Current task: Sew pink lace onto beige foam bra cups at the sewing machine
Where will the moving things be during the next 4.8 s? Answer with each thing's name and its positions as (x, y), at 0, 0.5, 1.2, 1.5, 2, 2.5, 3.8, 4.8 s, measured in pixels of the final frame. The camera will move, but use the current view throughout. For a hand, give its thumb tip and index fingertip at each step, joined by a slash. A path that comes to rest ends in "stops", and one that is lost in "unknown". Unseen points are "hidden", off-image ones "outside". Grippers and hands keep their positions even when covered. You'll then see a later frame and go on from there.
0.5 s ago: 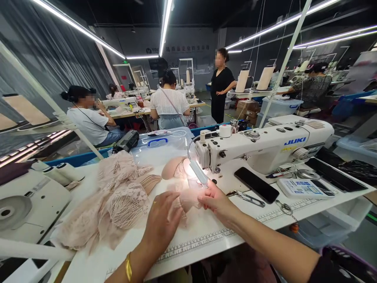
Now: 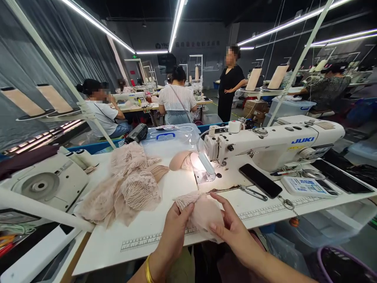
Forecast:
beige foam bra cup with pink lace: (202, 213) (204, 216) (207, 213) (208, 212) (217, 211) (212, 197) (210, 188) (209, 182)
left hand: (193, 198)/(193, 192) (200, 204)/(201, 194) (199, 196)/(202, 193) (204, 195)/(205, 191) (207, 220)/(210, 225) (205, 202)/(203, 205) (200, 190)/(199, 194) unknown
right hand: (211, 221)/(209, 195) (215, 215)/(212, 196) (218, 200)/(215, 191) (218, 200)/(215, 190) (216, 187)/(212, 193) (219, 181)/(216, 188) (220, 177)/(214, 179) (218, 184)/(221, 191)

